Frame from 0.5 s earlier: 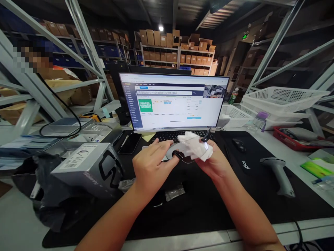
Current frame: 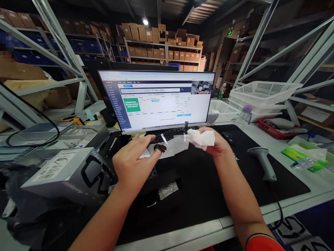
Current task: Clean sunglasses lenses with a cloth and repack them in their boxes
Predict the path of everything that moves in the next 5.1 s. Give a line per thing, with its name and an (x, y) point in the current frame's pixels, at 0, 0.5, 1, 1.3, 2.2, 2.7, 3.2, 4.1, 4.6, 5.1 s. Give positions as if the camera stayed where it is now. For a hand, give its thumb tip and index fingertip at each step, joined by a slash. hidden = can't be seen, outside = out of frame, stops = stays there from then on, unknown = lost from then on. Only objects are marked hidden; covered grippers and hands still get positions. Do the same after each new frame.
black-armed sunglasses: (173, 144) (174, 147) (170, 147) (168, 149) (173, 164) (173, 140) (172, 141) (186, 143) (186, 146) (177, 142)
white wiping tissue: (201, 138) (219, 124) (181, 129) (173, 138) (184, 163) (187, 137) (180, 144) (198, 137) (204, 139) (180, 150)
left hand: (156, 145)/(157, 139) (157, 146)/(161, 141) (157, 145)/(161, 140) (158, 145)/(161, 140) (166, 157)/(172, 149) (161, 148)/(156, 137) (181, 154)/(183, 154) (180, 159)/(181, 163) (177, 163)/(177, 169) (175, 156)/(172, 145)
right hand: (201, 140)/(197, 136) (221, 126)/(219, 120) (179, 146)/(170, 139) (177, 148)/(168, 143) (185, 167)/(190, 159) (185, 138)/(197, 138) (177, 152)/(193, 146) (194, 142)/(204, 142) (202, 136)/(211, 139) (173, 153)/(195, 153)

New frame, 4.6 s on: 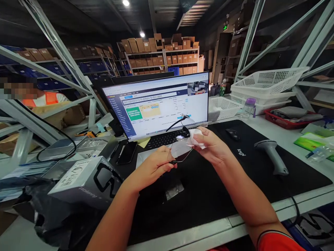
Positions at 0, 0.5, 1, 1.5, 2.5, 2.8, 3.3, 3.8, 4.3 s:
black-armed sunglasses: (181, 146) (173, 144) (176, 147) (178, 144) (153, 140) (146, 134) (151, 137) (167, 144) (185, 144)
white wiping tissue: (197, 137) (176, 151) (186, 138) (186, 137) (235, 90) hidden hidden hidden hidden
left hand: (174, 163)/(176, 169) (173, 157)/(168, 147) (172, 157)/(173, 153) (174, 156)/(175, 156) (157, 147)/(155, 140) (144, 140)/(143, 135) (146, 136)/(150, 138) (146, 140)/(171, 143) (173, 153)/(171, 141)
right hand: (192, 136)/(206, 137) (169, 154)/(191, 152) (181, 140)/(199, 146) (182, 140)/(198, 146) (234, 90)/(234, 90) (215, 85)/(216, 84) (169, 149)/(157, 144) (181, 137)/(176, 136) (194, 128)/(198, 130)

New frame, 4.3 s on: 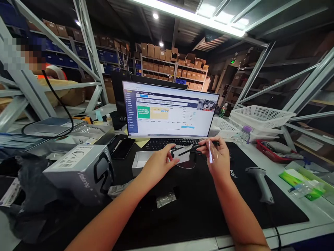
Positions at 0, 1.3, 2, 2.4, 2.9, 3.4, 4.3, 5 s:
black-armed sunglasses: (192, 153) (212, 133) (201, 147) (196, 168) (187, 201) (180, 206) (184, 191) (178, 204)
translucent white protective sleeve: (183, 155) hidden (167, 161) (169, 167) (157, 176) (155, 193) (167, 174) (166, 180)
left hand: (178, 158)/(177, 146) (189, 156)/(191, 155) (161, 164)/(165, 163) (162, 179)/(168, 165) (165, 205)/(173, 198) (173, 189)/(168, 180) (156, 200)/(154, 203) (159, 205)/(159, 216)
right hand: (207, 140)/(208, 142) (226, 135)/(228, 132) (220, 146)/(217, 142) (210, 178)/(208, 173) (203, 212)/(198, 206) (200, 218)/(191, 210) (190, 202)/(187, 199) (187, 208)/(185, 205)

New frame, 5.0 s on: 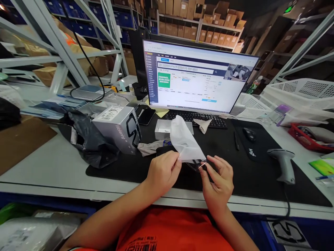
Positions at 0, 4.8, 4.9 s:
translucent white protective sleeve: (185, 142) (194, 158) (190, 159)
grey pouch with blue drawstring: (151, 148) (174, 128) (174, 128)
left hand: (180, 159)/(179, 167) (165, 147)/(176, 129) (165, 148)/(177, 130)
right hand: (203, 167)/(202, 164) (196, 168)/(191, 165) (194, 168)/(189, 163)

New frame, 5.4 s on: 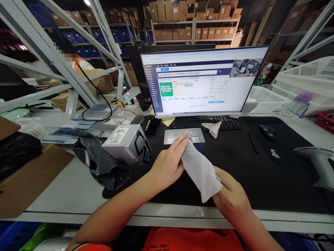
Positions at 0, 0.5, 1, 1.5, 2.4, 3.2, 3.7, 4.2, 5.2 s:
translucent white protective sleeve: (201, 171) (205, 164) hidden hidden hidden hidden hidden hidden hidden
grey pouch with blue drawstring: (188, 138) (182, 140) (184, 148) (193, 155) (198, 162) (190, 149) (204, 156) (181, 174) (190, 176)
black zippered glasses case: hidden hidden hidden hidden (199, 186) (199, 186) (192, 181) stops
left hand: (179, 159)/(192, 138) (185, 160)/(200, 141) (200, 176)/(220, 164) (190, 182)/(199, 166) (185, 179)/(190, 164) (189, 155)/(190, 142) (179, 191)/(186, 189) (177, 193)/(180, 186) (171, 194)/(172, 178)
right hand: (212, 181)/(202, 172) (213, 170)/(203, 167) (204, 162)/(197, 162) (206, 158)/(203, 161) (250, 154)/(250, 152) (197, 155)/(193, 146) (199, 172)/(204, 149) (193, 171)/(186, 169) (211, 191)/(203, 168)

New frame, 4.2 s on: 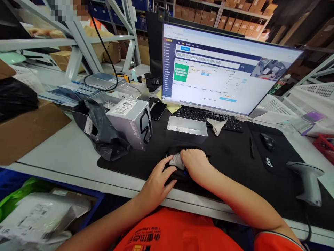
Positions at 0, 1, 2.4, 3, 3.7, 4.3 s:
grey pouch with blue drawstring: (178, 161) (187, 164) hidden (206, 165) hidden hidden
black zippered glasses case: (187, 167) (187, 168) (182, 167) (194, 170) (204, 174) (208, 174)
left hand: (172, 177)/(176, 171) (165, 176)/(170, 162) (178, 151)/(178, 163) (180, 175)/(183, 169) (181, 186)/(180, 188) (189, 189)/(201, 153)
right hand: (190, 161)/(184, 157) (203, 182)/(201, 160) (186, 167)/(179, 155) (187, 176)/(181, 170) (236, 153)/(227, 155) (235, 160)/(226, 162)

